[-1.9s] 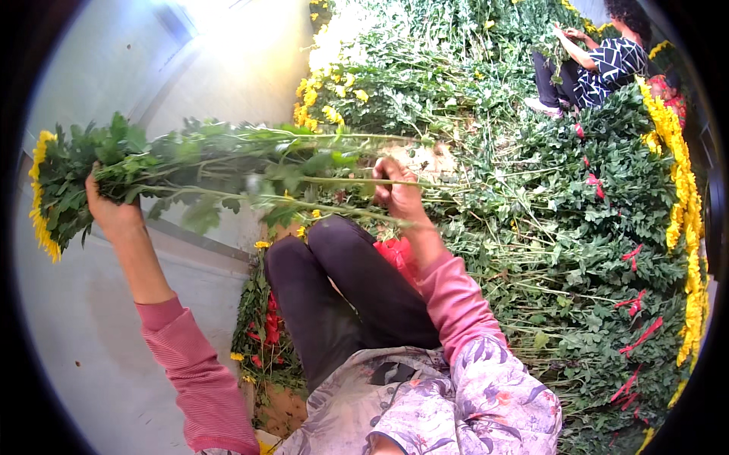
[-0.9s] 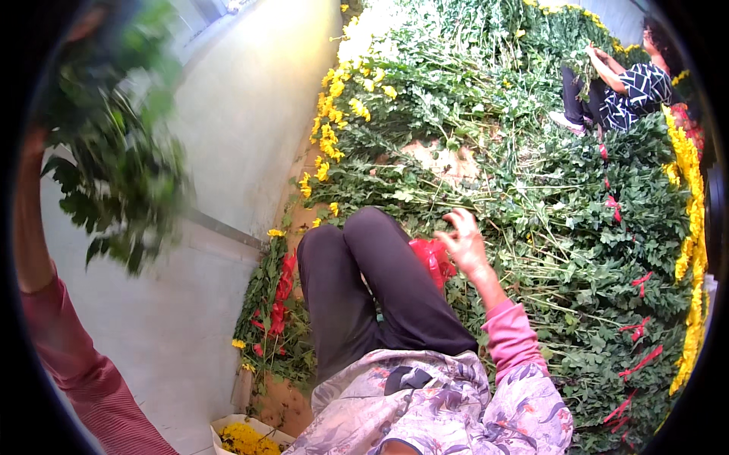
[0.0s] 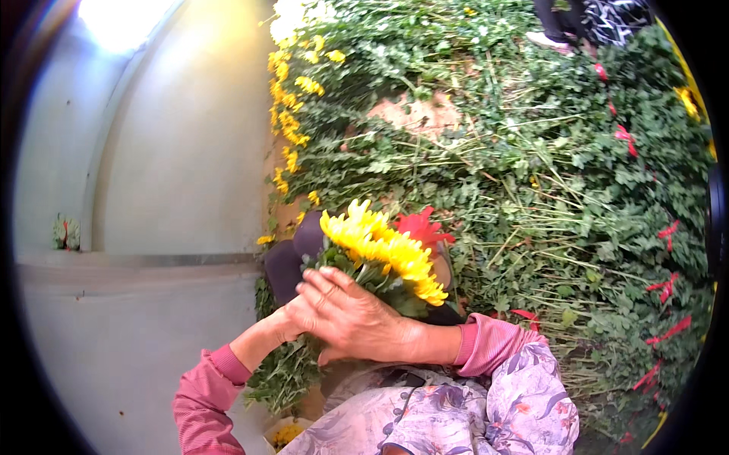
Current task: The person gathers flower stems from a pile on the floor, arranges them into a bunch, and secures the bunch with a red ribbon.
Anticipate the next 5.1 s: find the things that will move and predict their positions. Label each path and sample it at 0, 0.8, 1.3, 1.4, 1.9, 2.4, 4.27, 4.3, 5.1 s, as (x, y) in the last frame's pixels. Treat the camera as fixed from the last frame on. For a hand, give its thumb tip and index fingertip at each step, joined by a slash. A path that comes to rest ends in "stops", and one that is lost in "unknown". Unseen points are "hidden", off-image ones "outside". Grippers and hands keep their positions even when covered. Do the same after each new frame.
large yellow chrysanthemum bouquet: (347, 296) (343, 293) (349, 273) (341, 281) (342, 261) (284, 263) (285, 247) stops
red ribbon strip: hidden hidden hidden hidden hidden hidden (436, 178) (441, 176) (453, 191)
left hand: (342, 317)/(349, 286) (326, 345)/(313, 296) (323, 327)/(320, 281) (318, 324)/(313, 275) (331, 312)/(296, 255) (297, 313)/(290, 296) (299, 292)/(303, 271) stops
right hand: (326, 358)/(296, 306) (378, 204)/(357, 163) (394, 194)/(351, 183) (422, 185)/(379, 169) (326, 297)/(301, 271) (382, 306)/(380, 294) (443, 188)/(442, 184) (448, 185)/(446, 182) (455, 193)/(455, 191)

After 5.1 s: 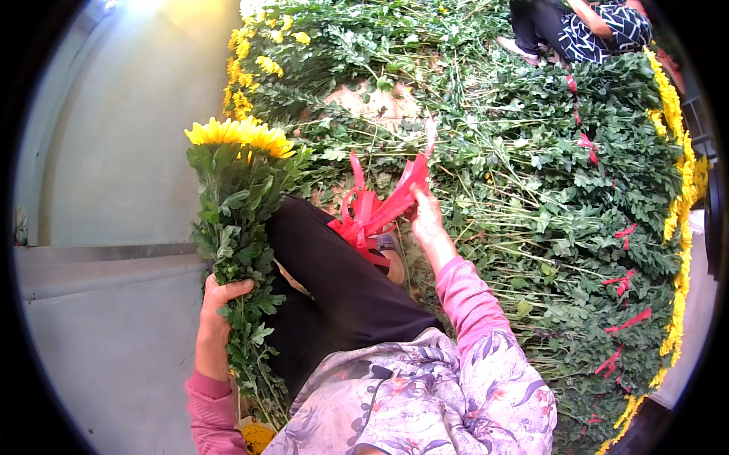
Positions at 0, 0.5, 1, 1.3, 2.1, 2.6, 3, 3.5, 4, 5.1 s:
large yellow chrysanthemum bouquet: (236, 233) (245, 230) (243, 229) (243, 230) (213, 288) (249, 297) (230, 324) (212, 330) (209, 338) (209, 338)
red ribbon strip: (410, 182) (412, 207) (386, 213) (418, 208) (343, 233) (263, 260) (243, 271) (250, 246) (245, 265) (253, 285)
left hand: (248, 284)/(253, 260) (252, 279)/(258, 256) (251, 280)/(257, 255) (252, 279)/(258, 256) (241, 331)/(247, 295) (299, 267)/(284, 262) (278, 276)/(272, 260) (276, 281)/(268, 270) (233, 260)/(250, 261) (252, 275)/(244, 267)
right hand: (412, 184)/(411, 182) (431, 187)/(422, 180) (402, 197)/(390, 197) (466, 184)/(458, 182) (292, 287)/(271, 290) (234, 236)/(221, 234) (229, 221)/(223, 217) (244, 243)/(242, 241) (253, 269)/(249, 259) (254, 276)/(257, 269)

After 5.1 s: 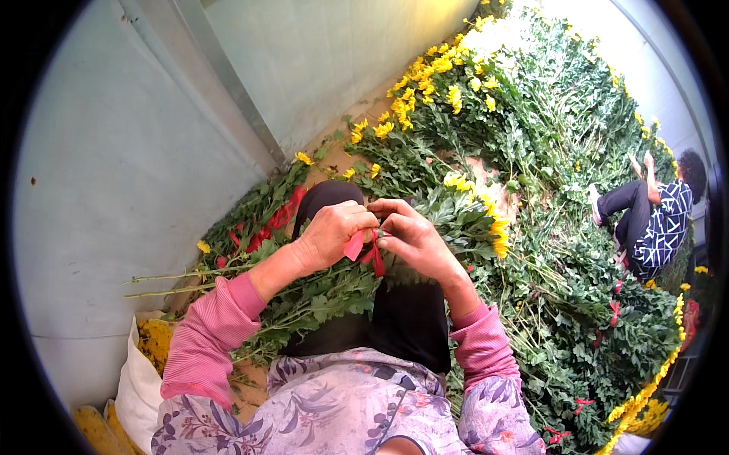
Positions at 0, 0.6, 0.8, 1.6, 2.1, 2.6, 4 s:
large yellow chrysanthemum bouquet: (364, 256) (364, 256) (364, 256) (364, 256) (364, 256) (364, 256) (333, 273)
red ribbon strip: (367, 245) (375, 257) (393, 249) (367, 246) (371, 267) (376, 268) (427, 243)
left hand: (372, 236)/(371, 227) (361, 222)/(364, 243) (385, 260)/(386, 257) (373, 261)/(369, 251) (382, 235)/(387, 228) (384, 242)/(378, 241) (250, 308)/(229, 283)
right hand: (381, 241)/(385, 237) (409, 284)/(413, 278) (415, 277)/(418, 277) (387, 288)/(390, 280) (397, 242)/(391, 225) (396, 250)/(392, 234) (447, 237)/(420, 214)

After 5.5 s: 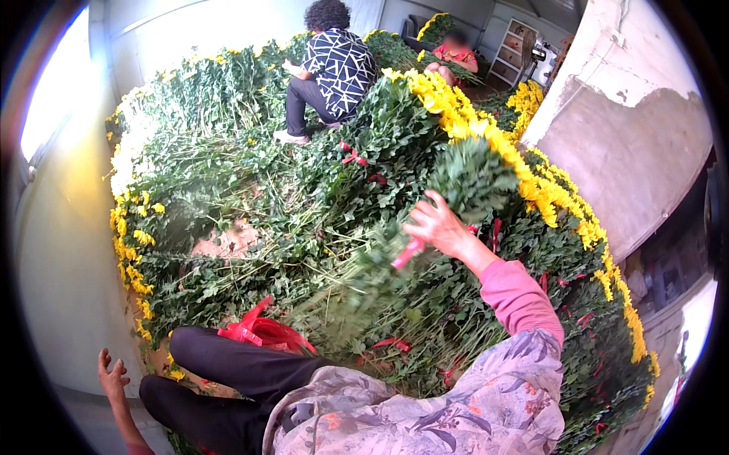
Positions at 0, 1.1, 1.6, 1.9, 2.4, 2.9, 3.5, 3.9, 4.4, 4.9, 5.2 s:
single yellow chrysanthemum stem: hidden hidden (213, 323) (213, 323) (202, 313) (204, 314) (205, 330) (202, 353) (188, 341) (187, 354) (178, 332)
single yellow chrysanthemum stem: hidden hidden hidden hidden hidden hidden hidden (205, 323) (196, 326) (194, 316) (175, 317)
left hand: (118, 363)/(105, 348) (189, 384)/(189, 383) (223, 346)/(222, 342) (219, 351)/(216, 346) (195, 389)/(186, 387) (190, 337)/(199, 339) (186, 340)/(191, 338) (192, 352)/(199, 349) (187, 337)/(195, 334) (181, 348)/(187, 346) (188, 333)/(191, 331)
right hand: (422, 226)/(412, 223) (275, 282)/(270, 275) (230, 301)/(210, 287) (218, 284)/(207, 272) (217, 306)/(198, 300) (213, 304)/(204, 301) (222, 310)/(222, 309) (234, 304)/(231, 300) (225, 310)/(227, 308) (219, 295)/(215, 293) (199, 309)/(196, 312)

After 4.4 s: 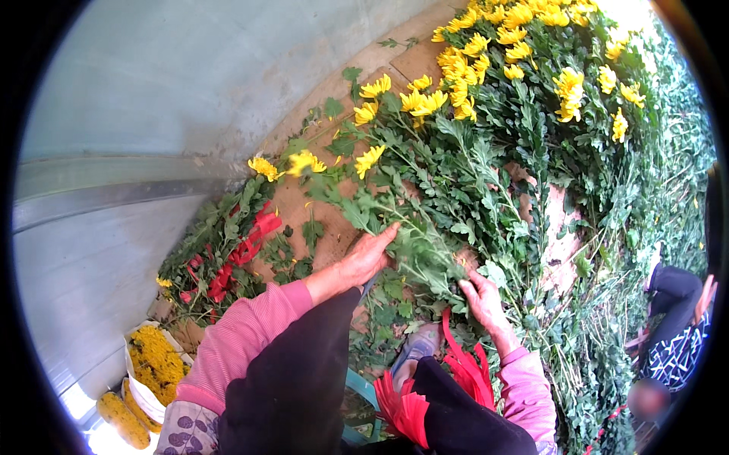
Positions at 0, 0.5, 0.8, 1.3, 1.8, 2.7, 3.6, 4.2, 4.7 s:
single yellow chrysanthemum stem: (387, 227) (361, 240) (398, 211) (334, 230) stops
single yellow chrysanthemum stem: (421, 222) (439, 218) (432, 226) (426, 237) (372, 277) (385, 265) (385, 265) (385, 265) hidden
small bunch of yellow chrysanthemums: hidden hidden hidden hidden hidden (429, 203) (424, 250) (403, 233) (400, 237)
left hand: (395, 224)/(405, 225) (369, 221)/(377, 209) (403, 224)/(408, 214) (422, 252)/(441, 243) (400, 296)/(412, 270) (411, 202)/(412, 200) (430, 257)/(435, 241) (386, 195)/(397, 202) (390, 206)/(401, 203)
right hand: (461, 284)/(464, 273) (485, 265)/(486, 251) (460, 279)/(453, 269) (584, 254)/(579, 250) (528, 246)/(547, 216) (448, 253)/(457, 222) (462, 250)/(456, 241) (472, 253)/(478, 228) (463, 299)/(462, 279)

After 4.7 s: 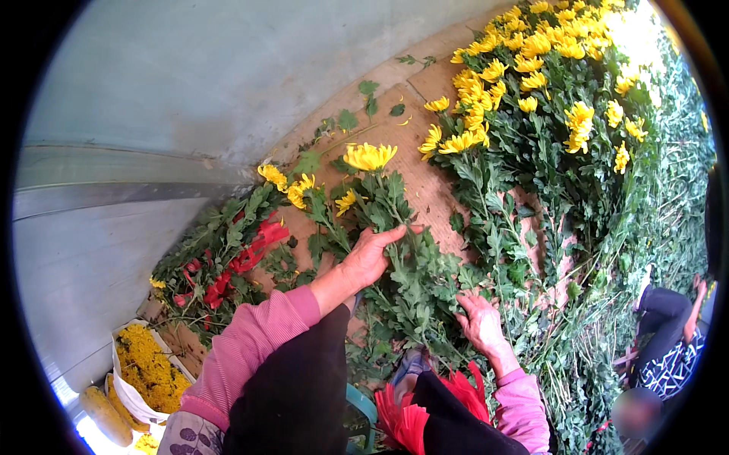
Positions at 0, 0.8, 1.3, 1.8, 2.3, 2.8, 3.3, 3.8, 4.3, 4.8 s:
small bunch of yellow chrysanthemums: (408, 256) (382, 261) (406, 238) (408, 248) (409, 250) (408, 248) (415, 241) (418, 165) (357, 247) (382, 257)
left hand: (400, 225)/(410, 222) (378, 236)/(382, 233) (417, 223)/(415, 214) (415, 229)/(417, 219) (409, 224)/(405, 226) (399, 220)/(392, 223) (427, 224)/(433, 216) (394, 136)/(416, 132) (340, 222)/(350, 215) (369, 238)/(376, 229)
right hand: (462, 317)/(461, 297) (443, 252)/(451, 243) (448, 251)/(453, 238) (434, 256)/(441, 245) (464, 259)/(479, 240) (447, 274)/(453, 256) (433, 293)/(451, 256) (457, 319)/(447, 304) (433, 385)/(430, 379) (473, 276)/(484, 264)

